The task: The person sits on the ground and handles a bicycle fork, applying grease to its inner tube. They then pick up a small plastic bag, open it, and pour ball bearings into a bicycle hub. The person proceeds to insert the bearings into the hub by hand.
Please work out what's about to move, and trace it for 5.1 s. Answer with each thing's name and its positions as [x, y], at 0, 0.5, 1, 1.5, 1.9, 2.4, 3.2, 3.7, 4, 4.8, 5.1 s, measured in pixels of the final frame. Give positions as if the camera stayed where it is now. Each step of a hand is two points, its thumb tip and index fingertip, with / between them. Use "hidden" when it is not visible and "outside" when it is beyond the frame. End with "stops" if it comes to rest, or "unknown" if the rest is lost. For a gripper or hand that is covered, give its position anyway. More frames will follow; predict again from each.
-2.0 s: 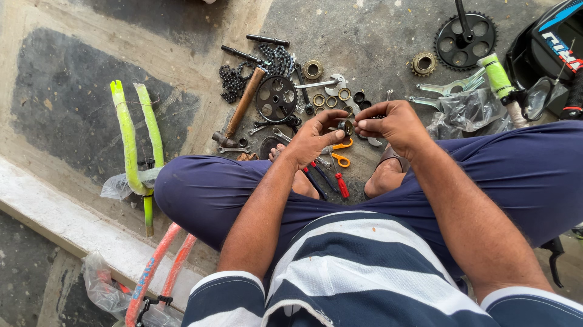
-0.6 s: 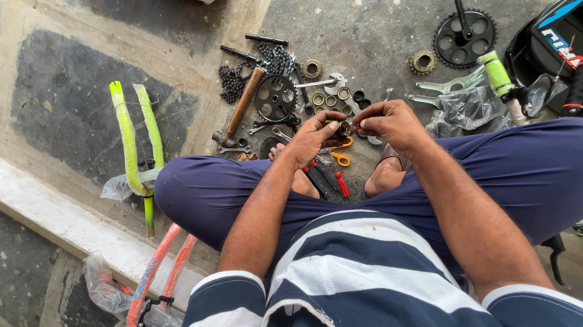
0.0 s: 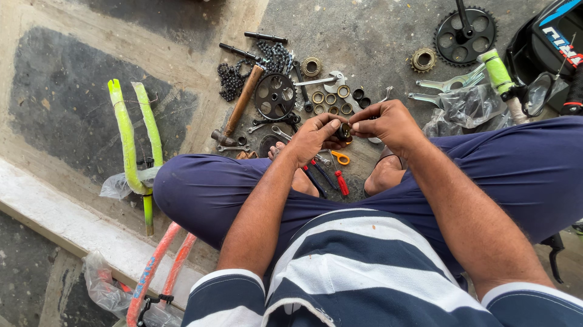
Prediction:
metal bearing cup: [343, 132] [343, 132] [344, 133] [345, 136] [338, 122] [325, 133] [327, 134] [327, 134] hidden hidden hidden
metal bearing cup: [333, 111] [333, 111] [333, 111] [333, 111] [333, 111] [333, 111] [318, 94] [316, 125] [328, 124] [337, 128] [339, 126]
bunch of ball bearing rings: [372, 119] [371, 119] [370, 120] [368, 122] [384, 110] [375, 103] hidden hidden hidden [362, 119] hidden
left hand: [339, 119]/[350, 120] [339, 117]/[351, 123] [339, 118]/[351, 127] [339, 121]/[352, 126] [345, 134]/[348, 112] [322, 140]/[330, 127] [335, 95]/[325, 85] [323, 137]/[320, 112] [331, 137]/[328, 113] [337, 138]/[336, 119] [340, 135]/[340, 113]
right hand: [353, 125]/[349, 119] [350, 126]/[349, 120] [350, 130]/[349, 123] [351, 133]/[355, 124] [373, 93]/[374, 92] [353, 97]/[354, 99] [330, 161]/[324, 159] [340, 124]/[335, 119] [346, 118]/[337, 113] [341, 130]/[342, 122] [353, 120]/[349, 113]

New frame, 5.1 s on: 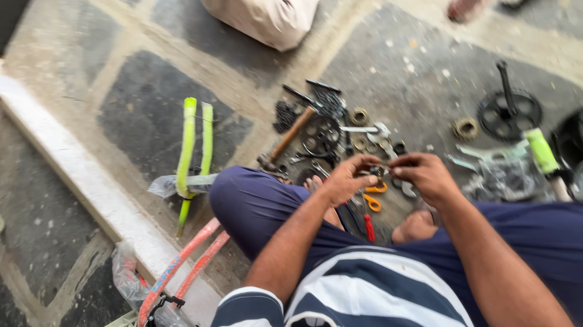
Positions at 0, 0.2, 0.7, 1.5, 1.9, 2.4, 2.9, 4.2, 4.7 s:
right hand: [390, 169]/[387, 162] [393, 166]/[389, 161] [388, 169]/[381, 163] [381, 176]/[384, 171] [392, 169]/[385, 164] [390, 172]/[384, 167] [386, 176]/[390, 171] [385, 179]/[385, 173] [395, 173]/[387, 168]

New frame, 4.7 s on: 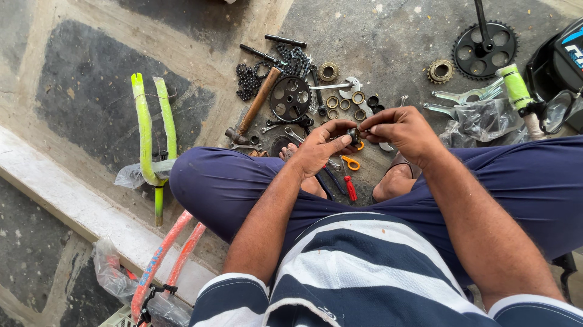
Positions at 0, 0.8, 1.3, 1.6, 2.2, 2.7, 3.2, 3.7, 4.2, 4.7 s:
metal bearing cup: [353, 136] [354, 139] [353, 139] [352, 141] [349, 138] [344, 116] hidden hidden hidden hidden
left hand: [348, 137]/[355, 126] [346, 135]/[357, 128] [346, 135]/[355, 129] [346, 135]/[356, 131] [345, 146]/[355, 122] [349, 124]/[351, 103] [334, 131]/[347, 126] [358, 112]/[354, 100] [295, 106]/[275, 85] [131, 284]/[113, 285]
right hand: [371, 130]/[363, 126] [361, 138]/[365, 132] [366, 137]/[362, 131] [361, 138]/[361, 132] [351, 142]/[351, 146] [340, 192]/[344, 185] [339, 185]/[343, 180] [347, 175]/[343, 169] [367, 161]/[365, 158] unknown

